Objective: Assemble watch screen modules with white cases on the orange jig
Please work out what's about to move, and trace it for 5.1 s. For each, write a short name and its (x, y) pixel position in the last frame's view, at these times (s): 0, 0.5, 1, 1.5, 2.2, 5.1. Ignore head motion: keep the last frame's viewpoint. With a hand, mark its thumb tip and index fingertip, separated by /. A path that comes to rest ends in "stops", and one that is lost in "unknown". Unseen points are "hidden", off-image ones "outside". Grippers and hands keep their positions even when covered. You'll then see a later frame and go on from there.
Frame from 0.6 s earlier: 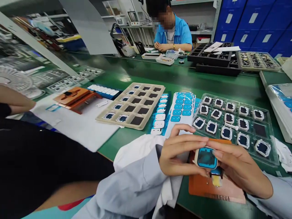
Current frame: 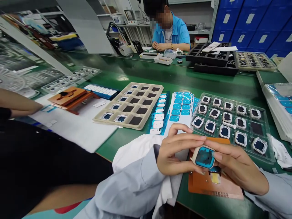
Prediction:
white watch case with blue-edged screen: (204, 158) (204, 162) (205, 163) (207, 168) (227, 133) (259, 131)
left hand: (210, 178)/(206, 146) (212, 182)/(206, 153) (213, 184)/(211, 154) (211, 191)/(218, 158) (199, 144)/(196, 117) (210, 189)/(214, 169)
right hand: (214, 153)/(202, 141) (211, 155)/(201, 145) (208, 154)/(197, 146) (207, 161)/(195, 154) (228, 131)/(223, 124) unknown

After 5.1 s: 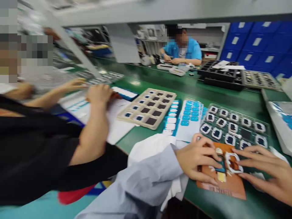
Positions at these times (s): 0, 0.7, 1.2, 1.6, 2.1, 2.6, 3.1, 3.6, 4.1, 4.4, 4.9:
blue-edged watch screen module: (219, 163) (221, 162) (223, 164) (236, 162) hidden hidden hidden hidden hidden (249, 133) (249, 133)
white watch case frame: hidden (221, 161) (228, 165) (238, 162) (252, 133) (248, 134) stops
white watch case frame: (233, 128) (233, 128) (233, 128) (233, 128) (233, 128) (233, 128) (233, 128) (233, 128) (238, 137) (230, 161) (232, 162)
left hand: (216, 188)/(221, 170) (223, 180)/(221, 153) (224, 184)/(230, 155) (189, 124)/(185, 114) (190, 127)/(186, 121) (190, 128)/(185, 119) (187, 125)/(188, 125) (214, 160)/(224, 165) (218, 184)/(225, 164) (216, 190)/(221, 167) (219, 191)/(223, 169)

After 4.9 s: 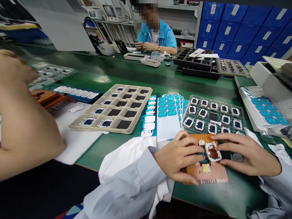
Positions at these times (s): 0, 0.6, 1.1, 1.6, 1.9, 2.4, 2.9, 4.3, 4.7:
blue-edged watch screen module: (204, 156) (204, 153) (204, 154) (213, 151) (218, 142) (213, 115) stops
white watch case frame: (213, 152) (204, 154) (203, 154) (215, 152) (219, 142) (214, 115) stops
white watch case with dark screen: hidden hidden hidden hidden hidden hidden hidden (204, 133) (202, 143)
white and black backing film: hidden hidden hidden hidden hidden hidden hidden (207, 133) (204, 142)
left hand: (203, 185)/(206, 160) (206, 169)/(200, 146) (205, 168)/(197, 149) (196, 154)/(202, 129) (165, 119)/(160, 112) (156, 122)/(147, 111) (146, 112)/(145, 110) (207, 142)/(206, 123) (201, 156)/(205, 129)
right hand: (224, 160)/(215, 150) (213, 162)/(207, 155) (212, 163)/(207, 157) (215, 159)/(216, 143) (225, 145)/(220, 130) (215, 117)/(215, 111) (215, 119)/(213, 117) (217, 133)/(214, 124) (207, 147)/(210, 139)

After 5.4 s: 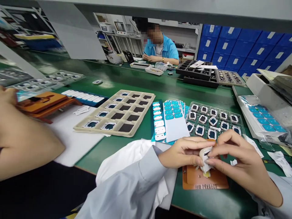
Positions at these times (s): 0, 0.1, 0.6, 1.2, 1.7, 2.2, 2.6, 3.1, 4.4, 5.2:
white watch case with dark screen: (206, 159) (206, 159) (206, 158) (204, 165) (204, 165) (205, 164) (205, 164) (204, 155) (205, 158) (203, 154)
white and black backing film: (207, 156) (207, 157) (207, 156) (206, 164) (206, 164) (207, 162) (207, 162) (206, 154) (209, 157) (213, 169)
left hand: (205, 168)/(217, 143) (205, 168)/(217, 145) (206, 168)/(217, 144) (203, 169)/(218, 149) (204, 169)/(220, 152) (204, 166)/(219, 151) (204, 165)/(220, 149) (203, 158)/(216, 140) (203, 162)/(210, 154) (198, 155)/(203, 149)
right hand: (210, 157)/(209, 159) (210, 157)/(210, 160) (210, 155)/(210, 159) (223, 170)/(208, 164) (216, 168)/(205, 167) (216, 164)/(208, 164) (215, 162)/(206, 162) (215, 152)/(212, 153) (219, 156)/(215, 162) (231, 174)/(221, 177)

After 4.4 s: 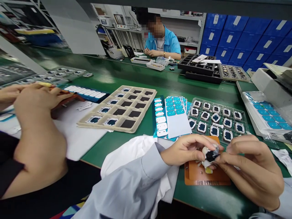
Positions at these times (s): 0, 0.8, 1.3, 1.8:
white watch case with dark screen: (209, 156) (207, 151) (204, 149) (203, 136)
white and black backing film: (213, 155) (217, 167) (238, 162) hidden
left hand: (206, 159)/(215, 152) (202, 152)/(206, 146) (198, 150)/(201, 140) (209, 141)/(196, 130)
right hand: (224, 154)/(220, 160) (237, 173)/(226, 175) (246, 159)/(256, 168) (264, 178)/(257, 186)

